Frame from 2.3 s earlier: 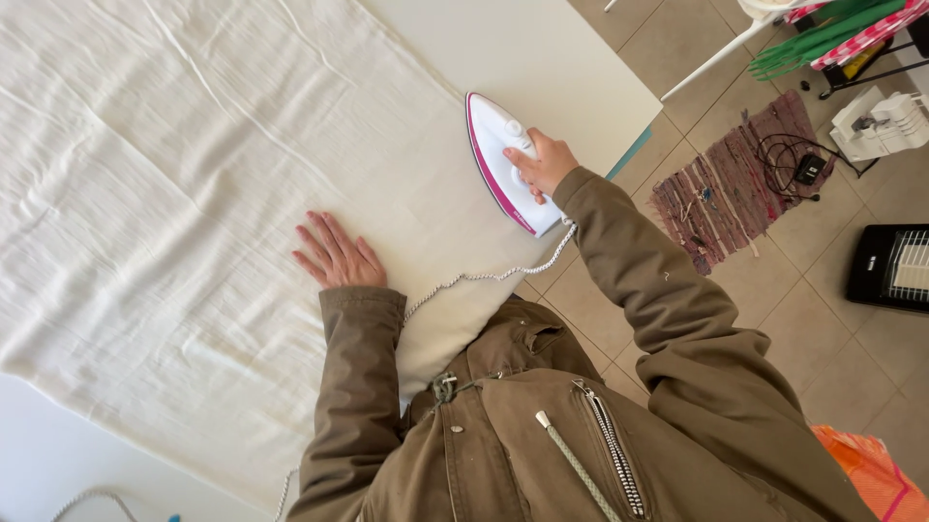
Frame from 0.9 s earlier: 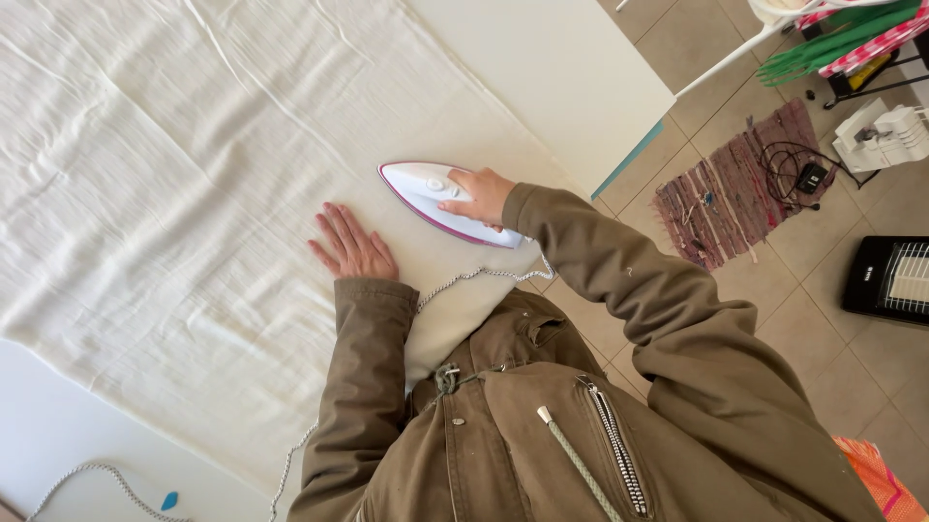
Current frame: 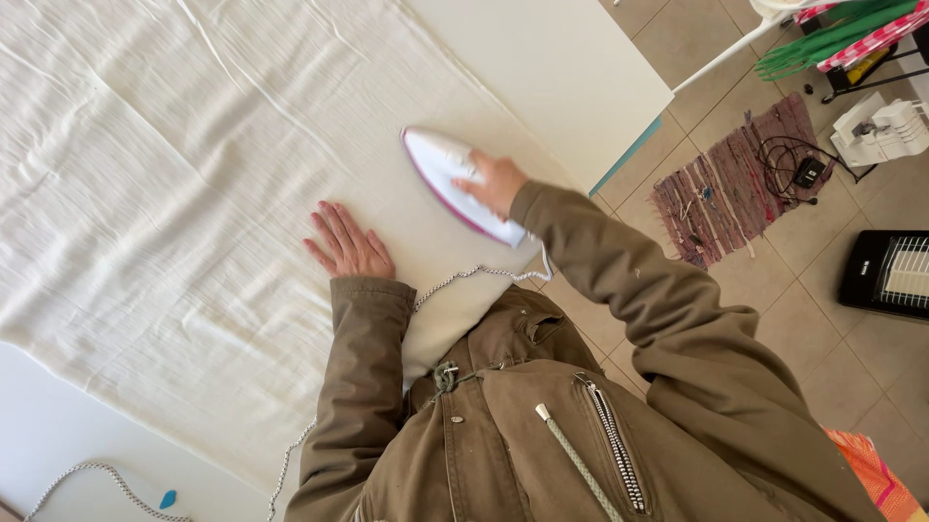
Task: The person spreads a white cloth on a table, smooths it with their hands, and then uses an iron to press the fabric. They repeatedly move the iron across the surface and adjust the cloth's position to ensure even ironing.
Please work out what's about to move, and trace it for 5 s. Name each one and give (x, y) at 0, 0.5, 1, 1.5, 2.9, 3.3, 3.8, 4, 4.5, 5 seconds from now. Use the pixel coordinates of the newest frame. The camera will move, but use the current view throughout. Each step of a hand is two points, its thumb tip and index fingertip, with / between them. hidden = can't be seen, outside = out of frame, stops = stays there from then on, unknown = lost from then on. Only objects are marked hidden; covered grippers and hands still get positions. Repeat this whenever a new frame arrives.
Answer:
white and magenta corded iron: (463, 184) (515, 164) (518, 185) (460, 227) (322, 270) (268, 232) (256, 203) (284, 274) (213, 281) (185, 279)
white cloth: (239, 196) (239, 196) (239, 196) (239, 196) (239, 196) (239, 196) (270, 210) (261, 215) (232, 197) (222, 180)
left hand: (367, 230)/(334, 204) (367, 231)/(332, 205) (368, 232)/(332, 205) (328, 249)/(284, 225) (225, 356)/(167, 363) (223, 357)/(164, 367) (169, 310)/(148, 325) (143, 318)/(144, 332) (130, 323)/(142, 332) (150, 323)/(158, 334)
right hand: (454, 184)/(463, 169) (508, 169)/(516, 161) (514, 181)/(518, 172) (456, 225)/(464, 196) (312, 281)/(314, 253) (252, 242)/(261, 219) (240, 215)/(255, 196) (272, 279)/(270, 247) (190, 290)/(194, 257) (160, 292)/(167, 263)

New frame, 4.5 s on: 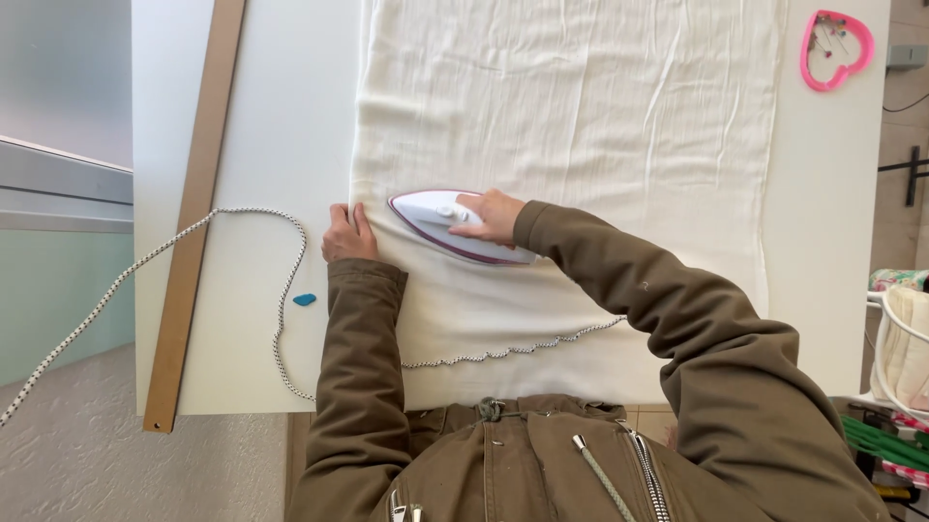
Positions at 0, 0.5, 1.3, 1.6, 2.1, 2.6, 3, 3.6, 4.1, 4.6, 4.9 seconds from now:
white and magenta corded iron: (459, 226) (445, 211) (408, 173) (407, 146) (404, 181) (395, 188) (382, 204) (393, 161) (427, 148) (472, 157) (483, 216)
white cloth: (566, 196) (566, 183) (559, 174) (559, 170) (559, 174) (558, 174) (550, 173) (558, 175) (562, 187) (557, 193) (553, 192)
left hand: (358, 204)/(352, 216) (364, 215)/(354, 225) (358, 218)/(355, 240) (354, 220)/(353, 235) (346, 223)/(351, 236) (344, 222)/(349, 235) (341, 224)/(346, 236) (340, 226)/(345, 240) (338, 230)/(343, 244) (336, 233)/(341, 247) (342, 237)/(338, 248)
right hand: (451, 221)/(454, 202) (435, 206)/(436, 192) (394, 166)/(390, 148) (394, 149)/(395, 139) (388, 178)/(387, 161) (382, 199)/(392, 183) (371, 208)/(384, 189) (379, 162)/(389, 144) (412, 147)/(426, 141) (456, 154)/(467, 149) (476, 206)/(480, 192)

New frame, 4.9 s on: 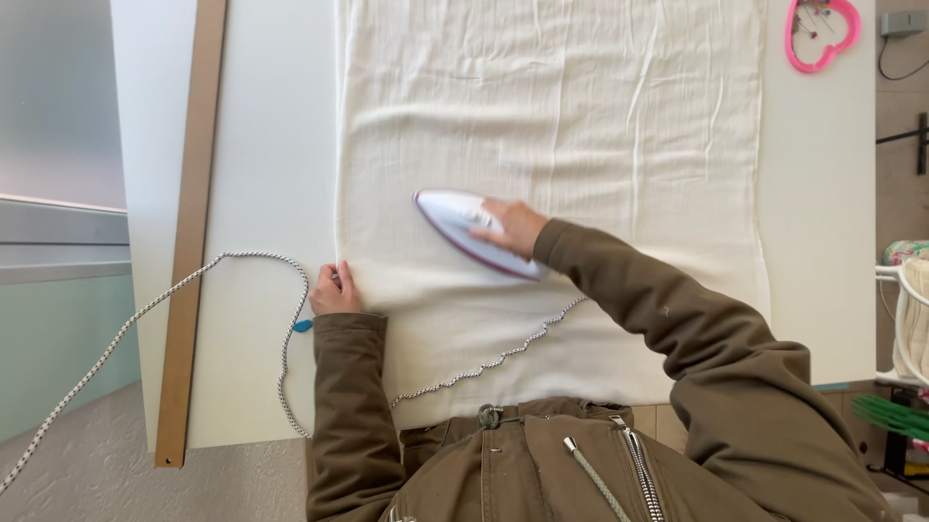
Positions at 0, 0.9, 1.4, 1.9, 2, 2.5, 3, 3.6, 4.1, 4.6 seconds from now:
white and magenta corded iron: (480, 232) (546, 214) (558, 184) (564, 167) (566, 179) (585, 164) (632, 181) (633, 166) (652, 167) (682, 169)
white cloth: (549, 203) (545, 183) (534, 174) (531, 173) (530, 170) (530, 170) (511, 160) (489, 151) stops
left hand: (345, 262)/(342, 272) (463, 179)/(439, 147) (483, 174)/(459, 138) (510, 169)/(500, 133) (512, 169)/(500, 135) (509, 168)/(497, 133) (539, 164)/(527, 131) (562, 176)/(557, 141) stops
right hand: (473, 224)/(476, 208) (541, 204)/(540, 187) (551, 171)/(555, 168) (558, 156)/(562, 155) (562, 157)/(568, 152) (585, 140)/(588, 142) (629, 161)/(630, 158) (629, 155)/(629, 156) (651, 151)/(650, 156) (689, 144)/(687, 149)

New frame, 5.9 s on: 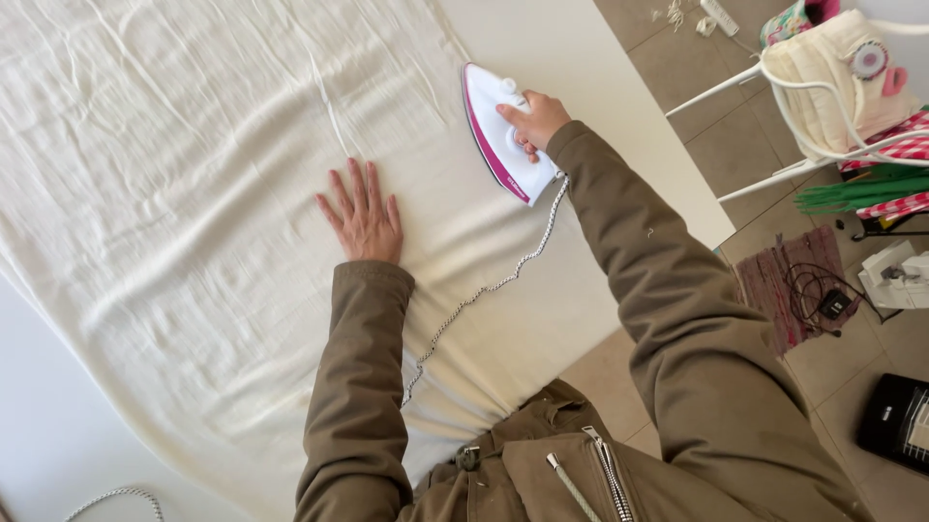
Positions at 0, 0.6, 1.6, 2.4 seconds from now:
white and magenta corded iron: (509, 133) (460, 242) (429, 211) (80, 394)
left hand: (391, 193)/(369, 158) (374, 200)/(352, 167) (497, 352)/(486, 300) (373, 468)/(366, 462)
right hand: (501, 104)/(510, 109) (450, 239)/(466, 225) (464, 226)/(447, 206) (131, 437)/(100, 436)

